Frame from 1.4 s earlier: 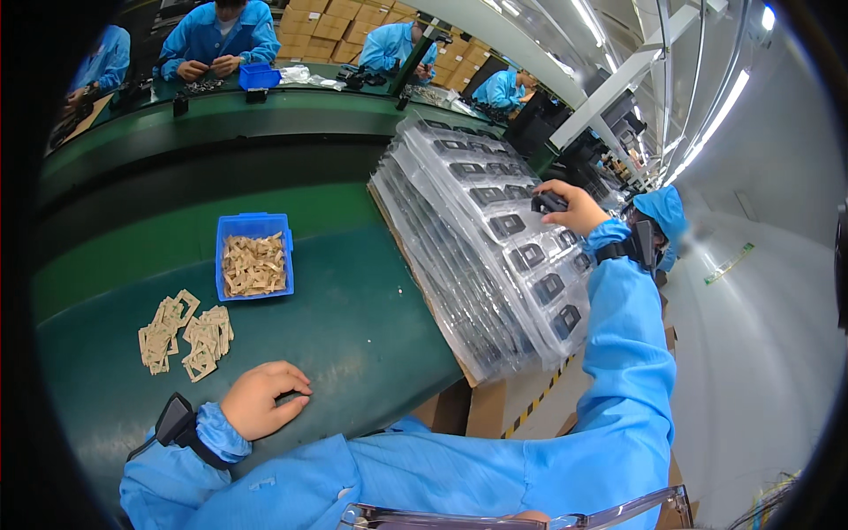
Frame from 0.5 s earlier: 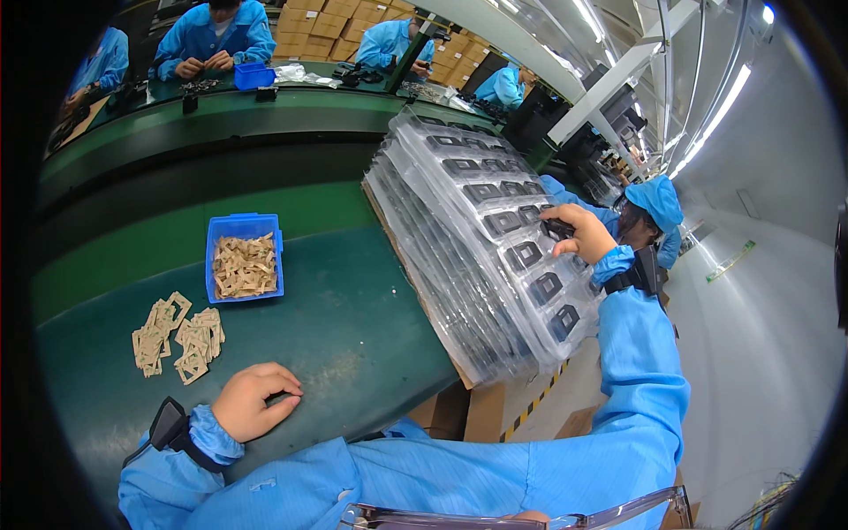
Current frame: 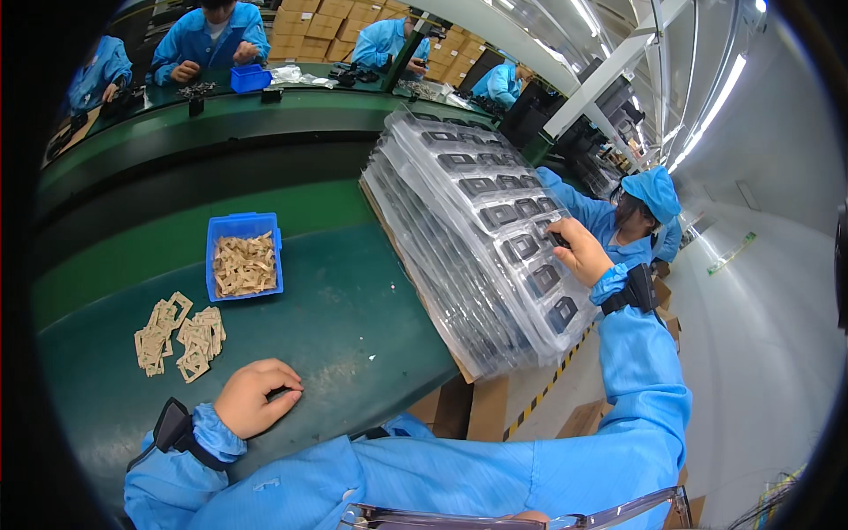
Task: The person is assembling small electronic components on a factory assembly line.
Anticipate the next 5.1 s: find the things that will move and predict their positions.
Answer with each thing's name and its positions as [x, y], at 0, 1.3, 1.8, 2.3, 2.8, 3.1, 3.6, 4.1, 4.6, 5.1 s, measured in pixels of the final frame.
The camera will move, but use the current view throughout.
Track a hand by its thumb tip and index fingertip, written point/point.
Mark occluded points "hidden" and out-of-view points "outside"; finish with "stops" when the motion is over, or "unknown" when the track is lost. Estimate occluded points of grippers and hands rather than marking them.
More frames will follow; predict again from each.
black plastic housing: [558, 238] [584, 293] stops
blue coiled grounding cord: hidden hidden hidden [497, 452] [511, 452] [518, 451] [486, 425] [491, 419] [467, 420] [500, 399]
right hand: [552, 250]/[553, 229] [591, 282]/[586, 259] [575, 425]/[576, 441] [664, 520]/[658, 524] [646, 466]/[626, 485] [666, 411]/[652, 418] [503, 400]/[486, 403] [503, 409]/[497, 404] [458, 425]/[471, 404] [504, 418]/[496, 408]

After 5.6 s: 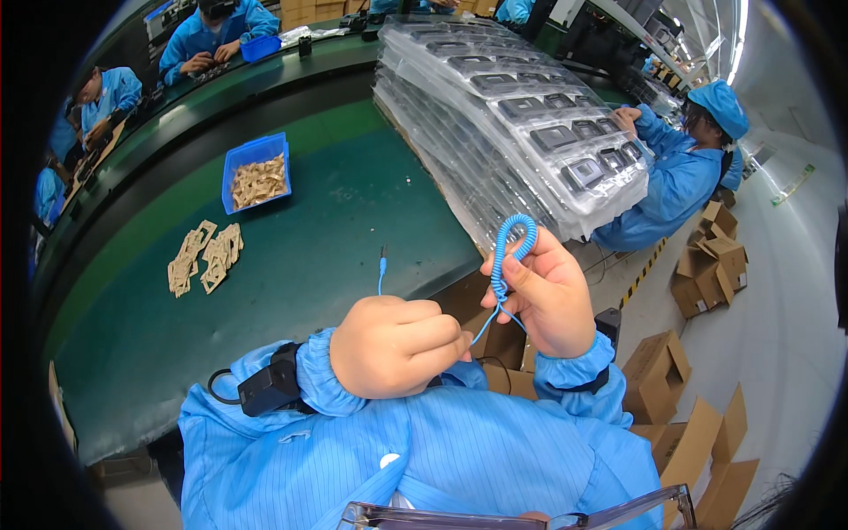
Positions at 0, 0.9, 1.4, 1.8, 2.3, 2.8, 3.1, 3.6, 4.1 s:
blue coiled grounding cord: [510, 254] [320, 252] [427, 338] [401, 359] [377, 378] [425, 323] [485, 355] [455, 332] [465, 319]
left hand: [456, 352]/[459, 340] [377, 258]/[376, 253] [312, 363]/[330, 350] [415, 360]/[428, 344] [398, 339]/[397, 336] [365, 329]/[357, 319] [364, 333]/[366, 331] [362, 335]/[366, 338] [361, 334]/[366, 339]
right hand: [506, 257]/[500, 248] [458, 289]/[436, 267] [555, 333]/[549, 336] [440, 363]/[432, 350] [419, 347]/[414, 345] [419, 313]/[411, 317] [402, 328]/[400, 333] [438, 317]/[434, 321] [453, 299]/[450, 315]

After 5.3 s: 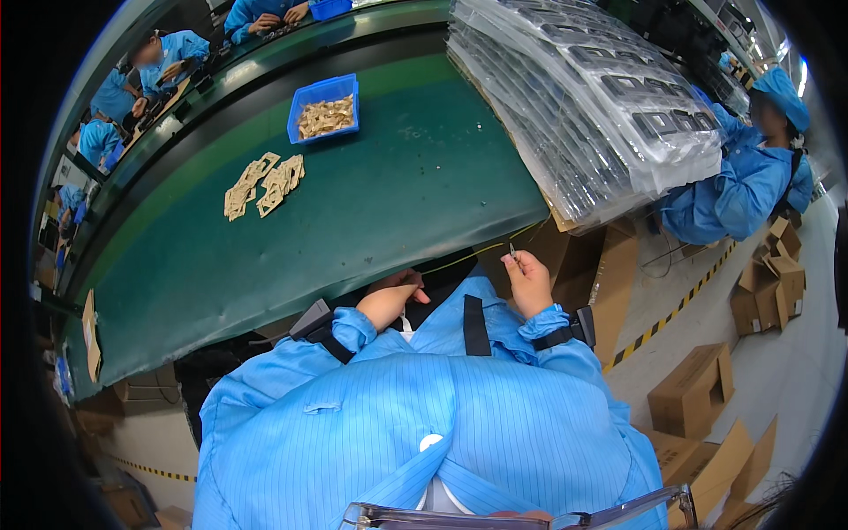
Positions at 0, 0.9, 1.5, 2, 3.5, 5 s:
blue coiled grounding cord: [513, 254] [509, 298] [513, 265] [513, 265] hidden hidden
adhesive frame with tan backing: hidden hidden hidden hidden [275, 208] [362, 146]
left hand: [417, 283]/[421, 286] [418, 283]/[423, 285] [390, 310]/[398, 298] [343, 208]/[359, 197] [271, 221]/[261, 207] [349, 166]/[347, 147]
right hand: [503, 258]/[501, 264] [513, 250]/[505, 265] [542, 265]/[536, 252] [674, 430]/[527, 363] [386, 164]/[394, 163] [366, 158]/[363, 157]

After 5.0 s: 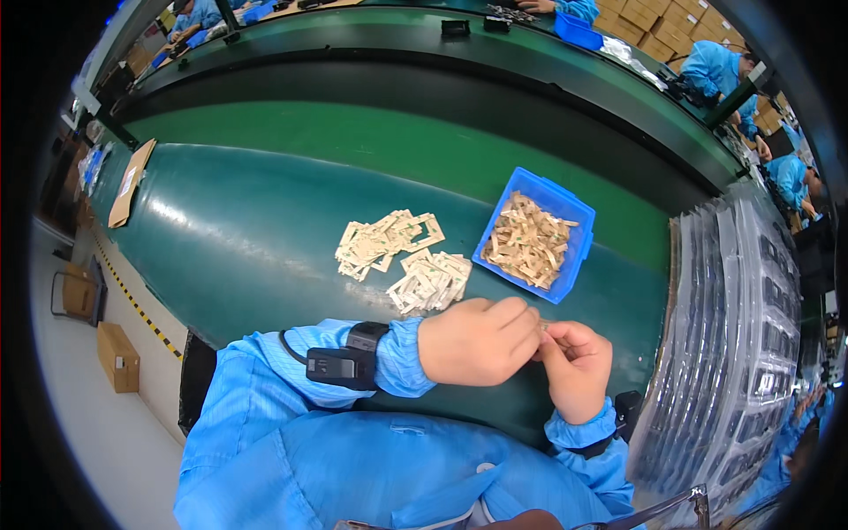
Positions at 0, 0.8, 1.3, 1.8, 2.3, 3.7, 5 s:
black plastic housing: hidden [535, 346] [535, 346] [535, 346] [535, 346] [505, 353] [512, 347]
adhesive frame with tan backing: [543, 326] [551, 316] [532, 321] [545, 315] [529, 322] [571, 336] [510, 351]
left hand: [516, 343]/[530, 324] [503, 339]/[520, 324] [518, 326]/[520, 323] [518, 329]/[522, 321] [512, 324]/[513, 319] [482, 398]/[503, 352] [484, 373]/[506, 345]
right hand: [537, 336]/[533, 330] [568, 316]/[562, 325] [535, 335]/[541, 320] [533, 338]/[540, 326] [535, 337]/[542, 332] [565, 356]/[579, 335] [519, 369]/[525, 346]

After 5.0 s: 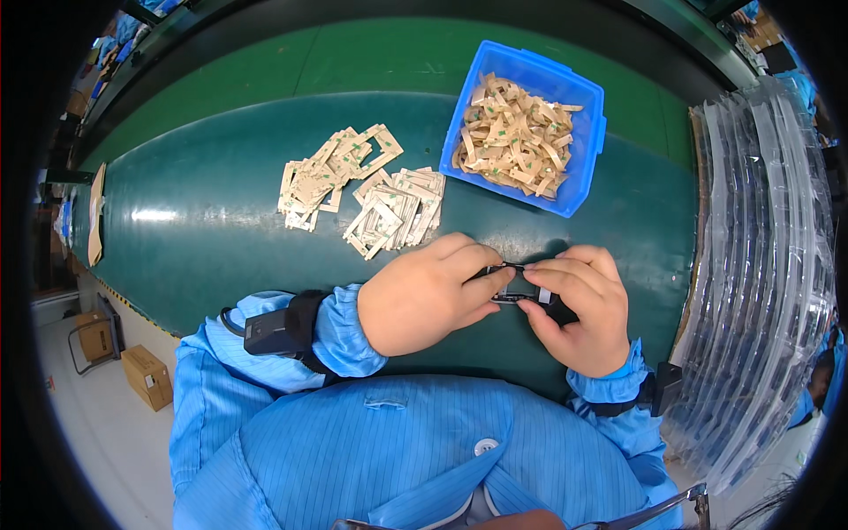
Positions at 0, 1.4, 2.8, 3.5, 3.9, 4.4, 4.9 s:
black plastic housing: [517, 284] [508, 267] [594, 173] [576, 157] [600, 158] [581, 196] [591, 206]
left hand: [488, 314]/[510, 275] [484, 284]/[508, 246] [589, 147]/[585, 143] [558, 136]/[556, 128] [550, 125]/[551, 117] [584, 187]/[603, 153] [576, 196]/[591, 179]
right hand: [531, 303]/[534, 275] [542, 284]/[542, 262] [628, 155]/[612, 140] [567, 219]/[584, 163] [593, 205]/[616, 151] [611, 200]/[602, 182] [607, 211]/[604, 192]

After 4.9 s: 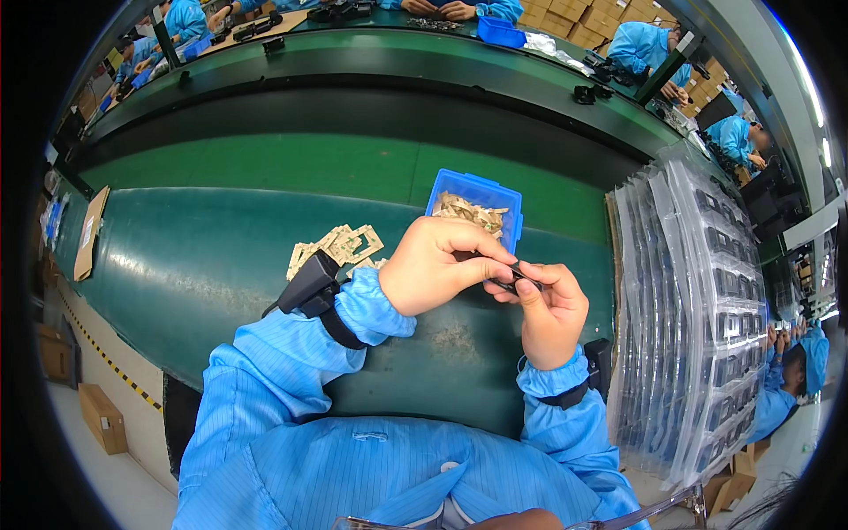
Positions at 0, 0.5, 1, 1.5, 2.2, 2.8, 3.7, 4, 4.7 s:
black plastic housing: [511, 278] [514, 292] [495, 267] [475, 249] [465, 239] [493, 257] [503, 288] [503, 299] [541, 283]
left hand: [499, 272]/[508, 260] [503, 285]/[507, 271] [491, 268]/[492, 234] [463, 242]/[467, 228] [470, 240]/[472, 230] [456, 222]/[457, 213] [491, 278]/[508, 262] [495, 289]/[498, 277] [372, 293]/[358, 276]
right hand: [521, 279]/[518, 268] [524, 281]/[531, 260] [515, 275]/[508, 257] [493, 258]/[492, 242] [471, 261]/[481, 218] [493, 284]/[503, 256] [527, 274]/[527, 272] [522, 278]/[520, 279] [554, 265]/[557, 272]

